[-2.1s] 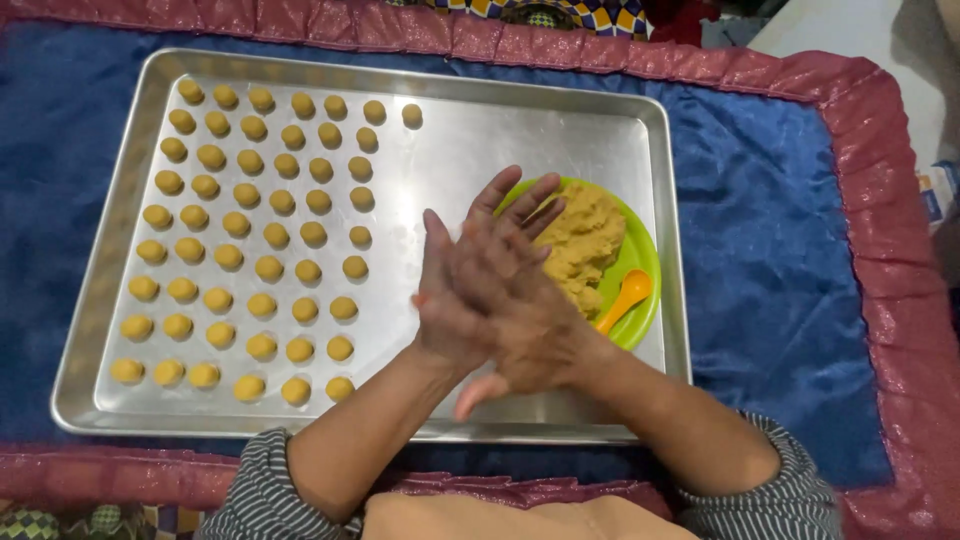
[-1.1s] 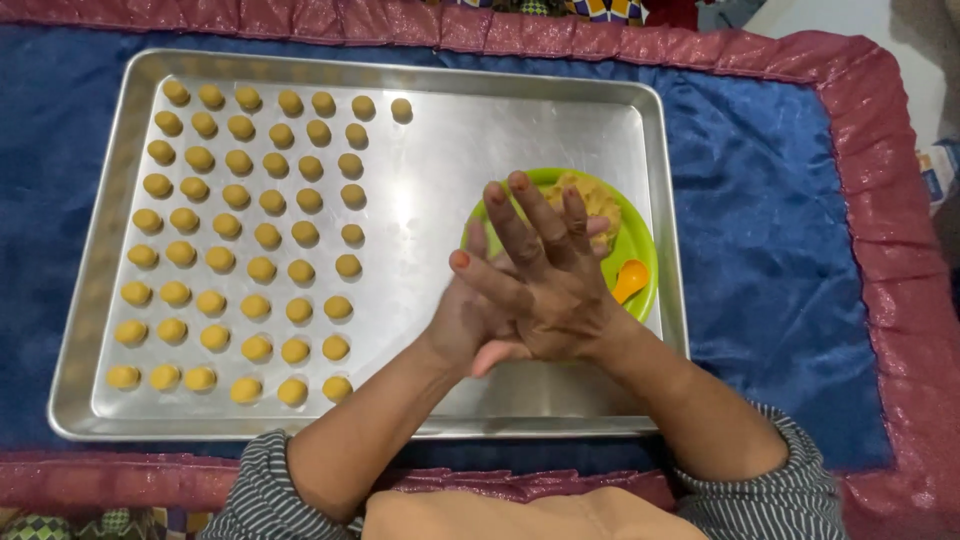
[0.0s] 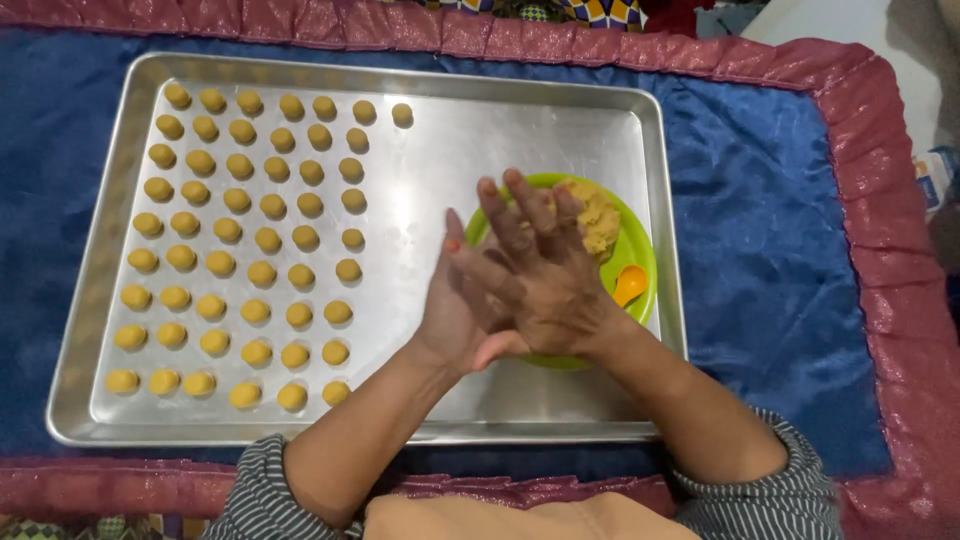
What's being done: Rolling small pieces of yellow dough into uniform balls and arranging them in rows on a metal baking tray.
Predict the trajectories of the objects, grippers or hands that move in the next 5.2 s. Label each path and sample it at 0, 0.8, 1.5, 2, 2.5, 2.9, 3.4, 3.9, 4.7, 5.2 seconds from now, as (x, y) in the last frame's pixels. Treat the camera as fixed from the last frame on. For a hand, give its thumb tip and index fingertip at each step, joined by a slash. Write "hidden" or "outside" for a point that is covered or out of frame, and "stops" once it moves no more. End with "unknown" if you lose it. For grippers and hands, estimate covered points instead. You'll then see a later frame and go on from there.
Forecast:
small yellow dough ball: hidden (477, 271) (502, 228) (511, 229) (510, 231) (511, 232) (518, 236) (513, 234) stops
left hand: (445, 211)/(539, 195) (435, 199)/(512, 180) (515, 218)/(525, 210) (523, 222)/(530, 228) (521, 225)/(529, 231) (520, 230)/(526, 230) (533, 235)/(536, 233) (532, 240)/(528, 233) (520, 224)/(527, 222) (525, 230)/(530, 227)
right hand: (474, 371)/(442, 248) (490, 283)/(481, 191) (495, 256)/(510, 190) (499, 235)/(504, 210) (489, 245)/(507, 203) (500, 238)/(504, 218) (502, 234)/(509, 213) (507, 233)/(505, 215) (486, 256)/(509, 196) (505, 235)/(509, 211)

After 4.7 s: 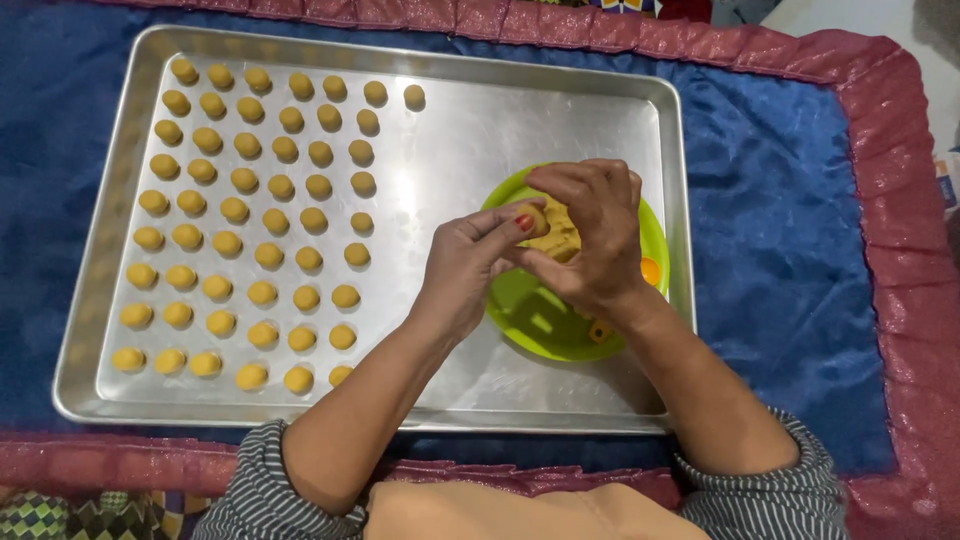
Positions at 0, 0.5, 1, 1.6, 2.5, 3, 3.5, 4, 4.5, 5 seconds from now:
small yellow dough ball: (531, 220) (530, 220) (515, 176) (408, 131) stops
left hand: (536, 214)/(543, 212) (541, 220)/(546, 217) (507, 253)/(505, 241) (484, 260)/(481, 263) (507, 294)/(511, 282) (500, 316)/(507, 303) (547, 239)/(550, 203) (532, 268)/(540, 256) (547, 304)/(565, 271) (490, 195)/(565, 200)
right hand: (500, 245)/(526, 184) (521, 224)/(526, 200) (510, 194)/(516, 159) (410, 143)/(411, 125) (585, 265)/(586, 260) (581, 267)/(585, 261) (603, 241)/(588, 219) (572, 275)/(577, 272) (590, 251)/(584, 243) (514, 273)/(517, 239)

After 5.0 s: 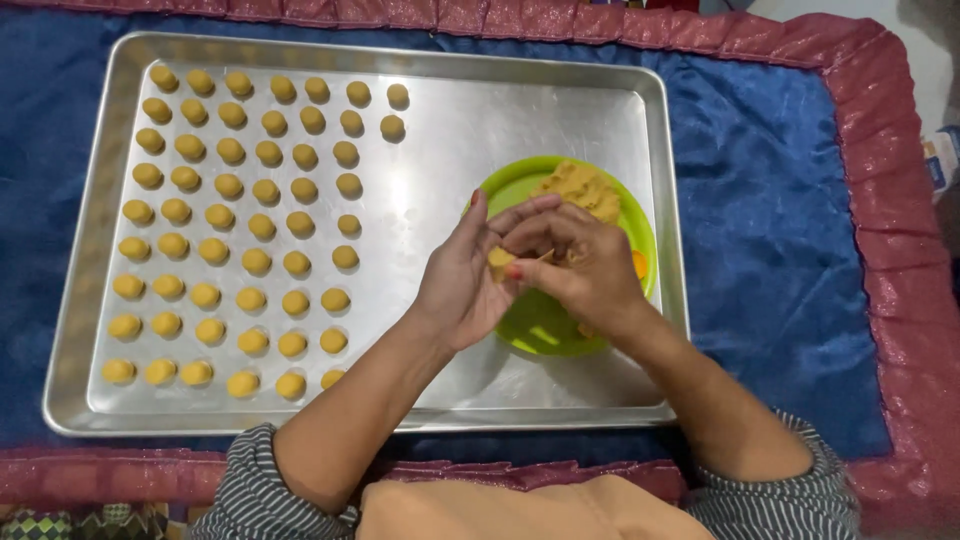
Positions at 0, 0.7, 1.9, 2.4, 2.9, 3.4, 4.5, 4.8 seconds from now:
left hand: (475, 194)/(551, 196) (458, 246)/(552, 189) (412, 190)/(497, 144) (474, 203)/(546, 166) (408, 185)/(508, 156) (466, 217)/(512, 164) (467, 190)/(548, 171) (457, 229)/(538, 204)
right hand: (502, 271)/(504, 237) (455, 325)/(457, 174) (441, 411)/(392, 288) (475, 331)/(450, 188) (463, 386)/(424, 251) (482, 358)/(435, 204) (482, 330)/(457, 179) (464, 359)/(428, 212)

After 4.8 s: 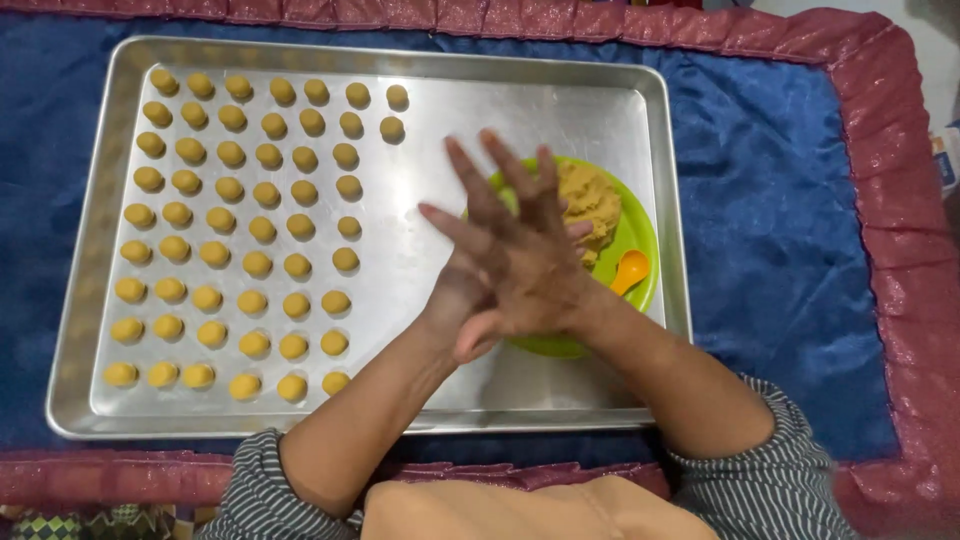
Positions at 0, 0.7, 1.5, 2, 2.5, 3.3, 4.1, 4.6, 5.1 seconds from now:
small yellow dough ball: (490, 269) (461, 255) (507, 217) (503, 216) (500, 214) (501, 215) (499, 205) (425, 171) (387, 164)
left hand: (452, 229)/(533, 203) (386, 175)/(500, 158) (513, 218)/(518, 215) (515, 215)/(520, 212) (512, 215)/(512, 214) (517, 218)/(516, 209) (483, 200)/(475, 175) (536, 302)/(518, 296) (526, 311)/(514, 308)
right hand: (458, 360)/(420, 213) (457, 268)/(445, 235) (488, 222)/(497, 197) (489, 218)/(504, 202) (480, 225)/(495, 192) (492, 216)/(494, 198) (487, 214)/(496, 188) (425, 186)/(419, 160) (397, 172)/(382, 147)

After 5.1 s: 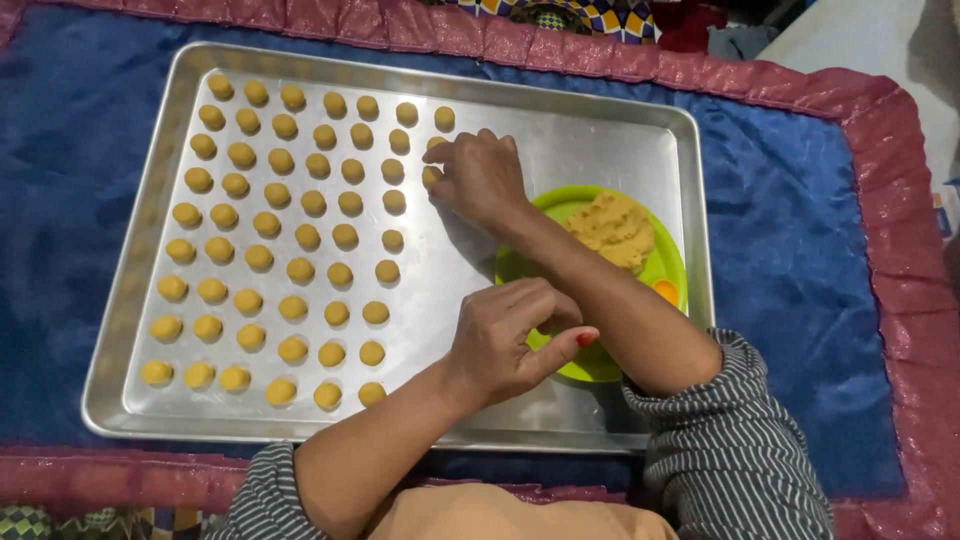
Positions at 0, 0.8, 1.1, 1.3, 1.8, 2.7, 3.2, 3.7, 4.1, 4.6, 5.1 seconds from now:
small yellow dough ball: (437, 144) (445, 153) (402, 188) (386, 186) (435, 205) (519, 236) (519, 236) (527, 238) (538, 246) (540, 253) (551, 258)
small yellow dough ball: (432, 177) (434, 175) (432, 175) (432, 175) (435, 146) (455, 149) stops
left hand: (594, 330)/(576, 326) (400, 192)/(396, 177) (416, 188)/(421, 175) (398, 186)/(399, 166) (426, 200)/(441, 182) (518, 235)/(518, 225) (513, 230)/(529, 219) (526, 240)/(532, 220) (536, 246)/(547, 238) (548, 249)/(526, 206) (542, 242)/(526, 197)
right hand: (441, 185)/(429, 160) (437, 166)/(437, 139) (433, 181)/(406, 146) (439, 168)/(430, 145) (441, 157)/(431, 131) (528, 239)/(526, 233) (591, 260)/(594, 260) (554, 247)/(551, 224) (545, 252)/(554, 247) (535, 272)/(548, 218) (533, 269)/(548, 241)

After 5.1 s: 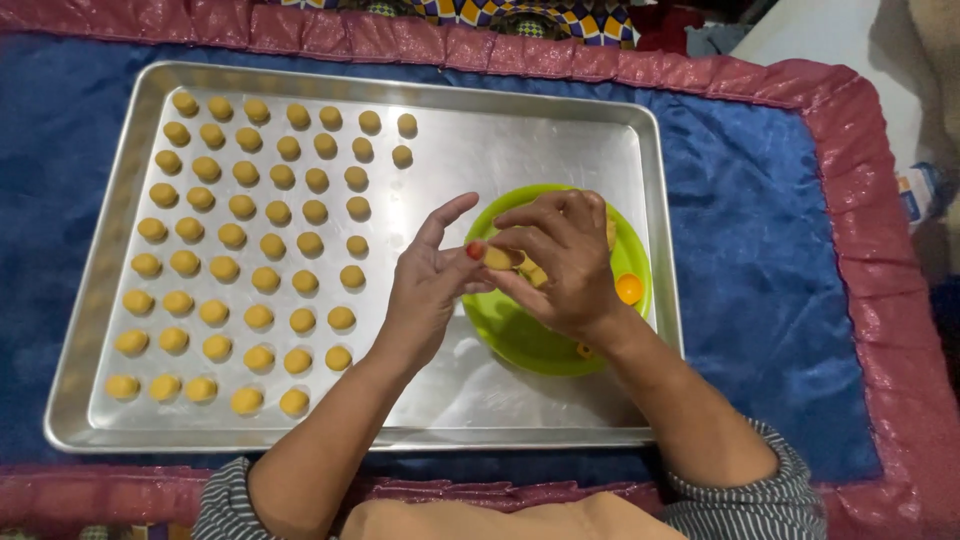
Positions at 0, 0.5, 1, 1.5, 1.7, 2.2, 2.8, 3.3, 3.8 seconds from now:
small yellow dough ball: (497, 258) (498, 265) hidden hidden hidden (516, 302) (504, 306) (494, 272) (513, 248)
left hand: (484, 243)/(473, 200) (486, 246)/(473, 198) (511, 232)/(550, 210) (516, 354)/(556, 249) (419, 224)/(503, 176) (474, 235)/(534, 188) (464, 221)/(555, 201) (430, 202)/(515, 203) (504, 234)/(526, 238)
right hand: (479, 270)/(492, 242) (474, 286)/(492, 249) (465, 403)/(449, 229) (503, 368)/(461, 235) (483, 465)/(416, 346) (501, 381)/(497, 197) (481, 298)/(446, 211) (490, 290)/(488, 253) (494, 256)/(506, 233)

